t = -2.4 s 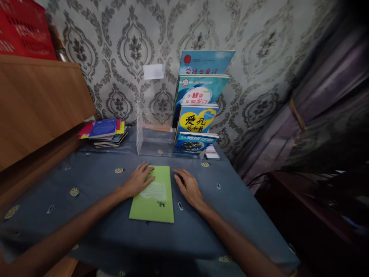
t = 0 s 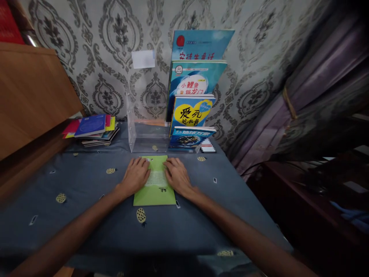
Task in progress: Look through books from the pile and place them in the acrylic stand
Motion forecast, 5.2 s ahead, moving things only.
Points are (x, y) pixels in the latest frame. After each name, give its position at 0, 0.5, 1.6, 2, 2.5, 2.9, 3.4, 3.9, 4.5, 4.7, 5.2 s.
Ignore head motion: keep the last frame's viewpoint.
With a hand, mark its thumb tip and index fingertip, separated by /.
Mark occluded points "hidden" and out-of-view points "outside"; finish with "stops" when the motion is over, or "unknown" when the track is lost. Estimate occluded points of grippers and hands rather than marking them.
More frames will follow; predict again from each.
small green book with a girl on the cover: (155, 178) (155, 180) (153, 180) (153, 179) (153, 179) (155, 178) (154, 178) (154, 178) (137, 181) stops
left hand: (149, 170)/(151, 165) (150, 165)/(153, 162) (166, 183)/(179, 181) (172, 207)/(183, 197) (172, 222)/(181, 198) (146, 205)/(147, 180) (143, 207)/(144, 180) (144, 180)/(145, 167) (159, 173)/(153, 169) (161, 179)/(155, 170) (160, 173)/(155, 176)
right hand: (165, 169)/(160, 165) (162, 167)/(158, 159) (169, 161)/(164, 156) (166, 163)/(164, 156) (165, 166)/(164, 156) (160, 174)/(156, 163) (160, 209)/(158, 183) (162, 191)/(160, 184) (159, 183)/(152, 181) (171, 167)/(164, 164) (173, 162)/(168, 157)

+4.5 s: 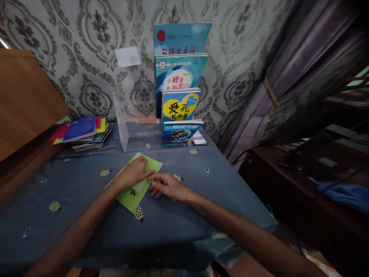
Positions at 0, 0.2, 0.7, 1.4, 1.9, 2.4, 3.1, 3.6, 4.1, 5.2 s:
small green book with a girl on the cover: (134, 180) (134, 181) (134, 178) (134, 178) (134, 180) (135, 180) (141, 174) (137, 171) stops
left hand: (154, 169)/(148, 166) (157, 175)/(150, 167) (155, 169)/(151, 173) (151, 165)/(149, 172) (154, 169)/(151, 173) (150, 185)/(151, 177) (146, 197)/(150, 181) (146, 190)/(148, 178) (145, 189)/(146, 180) (143, 185)/(145, 184)
right hand: (155, 179)/(148, 178) (165, 162)/(159, 160) (167, 157)/(162, 153) (167, 156)/(162, 151) (162, 163)/(156, 157) (160, 168)/(160, 170) (158, 165)/(154, 160) (151, 166)/(146, 158) (151, 167)/(145, 162) (152, 177)/(149, 182)

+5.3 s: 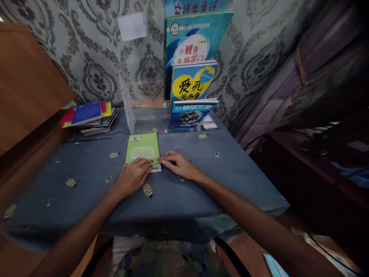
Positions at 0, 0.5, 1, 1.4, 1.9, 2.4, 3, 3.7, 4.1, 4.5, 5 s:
small green book with a girl on the cover: (142, 152) (142, 153) (143, 152) (143, 152) (142, 154) (154, 207) (152, 154) (144, 156) (143, 154) stops
left hand: (151, 168)/(152, 166) (151, 171)/(152, 167) (148, 169)/(153, 165) (148, 169)/(151, 163) (146, 172)/(139, 152) (142, 236)/(146, 205) (126, 154)/(127, 153) (132, 154)/(131, 151) (133, 150)/(133, 149) stops
right hand: (160, 161)/(156, 165) (161, 174)/(155, 171) (153, 155)/(149, 152) (150, 149)/(149, 140) (152, 177)/(150, 157) (176, 240)/(162, 224) (166, 163)/(165, 168) (159, 157)/(155, 150) (159, 153)/(153, 150) (159, 150)/(153, 148) (160, 148)/(153, 146)

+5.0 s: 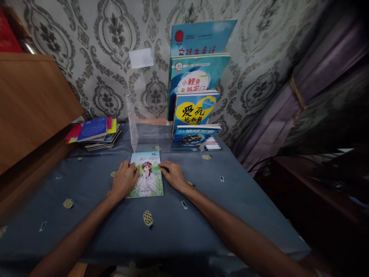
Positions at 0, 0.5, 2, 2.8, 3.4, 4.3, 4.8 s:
small green book with a girl on the cover: (145, 173) (145, 174) (143, 178) (140, 190) (140, 190) (142, 189) (144, 184)
left hand: (137, 169)/(135, 168) (144, 163)/(145, 159) (160, 164)/(157, 157) (161, 172)/(158, 172) (159, 170)/(156, 174) (138, 217)/(151, 199) (150, 216)/(154, 201)
right hand: (161, 169)/(155, 166) (160, 170)/(155, 165) (166, 165)/(161, 161) (168, 165)/(162, 159) (170, 163)/(163, 155) (162, 170)/(157, 163) (163, 184)/(154, 179)

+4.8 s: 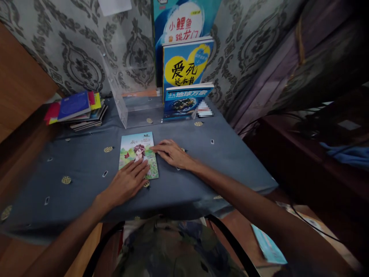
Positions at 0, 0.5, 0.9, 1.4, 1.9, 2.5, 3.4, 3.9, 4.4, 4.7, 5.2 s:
small green book with a girl on the cover: (138, 155) (137, 155) (137, 155) (136, 156) (136, 157) (136, 158) (138, 158) (138, 157) (137, 157) (138, 158) (157, 153)
left hand: (147, 180)/(150, 168) (146, 178)/(149, 175) (147, 177)/(148, 176) (149, 179)/(148, 175) (142, 182)/(146, 176) (129, 171)/(130, 169) (131, 149)/(129, 143) (130, 149)/(129, 142) (123, 144)/(121, 138) (128, 147)/(126, 142) (145, 141)/(142, 137)
right hand: (157, 152)/(148, 149) (162, 169)/(150, 163) (162, 171)/(151, 169) (161, 176)/(151, 175) (160, 180)/(151, 179) (143, 177)/(139, 163) (139, 160)/(144, 144) (141, 163)/(144, 146) (141, 164)/(145, 146) (141, 159)/(146, 142) (166, 142)/(165, 137)

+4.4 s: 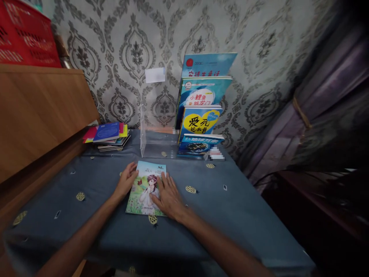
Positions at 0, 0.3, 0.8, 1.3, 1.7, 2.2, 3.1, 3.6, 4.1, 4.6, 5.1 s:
small green book with a girl on the cover: (148, 187) (149, 188) (167, 187) (196, 166) (198, 129) (195, 142) (196, 142) (195, 142) (195, 142) (196, 143) (197, 144)
left hand: (139, 170)/(138, 164) (143, 174)/(141, 170) (159, 172)/(157, 168) (184, 153)/(181, 150) (184, 126)/(184, 121) (181, 136)/(182, 134) (181, 137)/(183, 137) (181, 137)/(183, 136) (181, 138)/(182, 137) (181, 140)/(182, 139) (181, 141)/(182, 140)
right hand: (151, 195)/(157, 177) (153, 189)/(159, 174) (178, 178)/(178, 172) (207, 159)/(207, 156) (215, 130)/(215, 128) (212, 141)/(210, 138) (212, 143)/(207, 139) (212, 143)/(207, 139) (211, 142)/(207, 138) (213, 144)/(209, 140) (213, 147)/(209, 142)

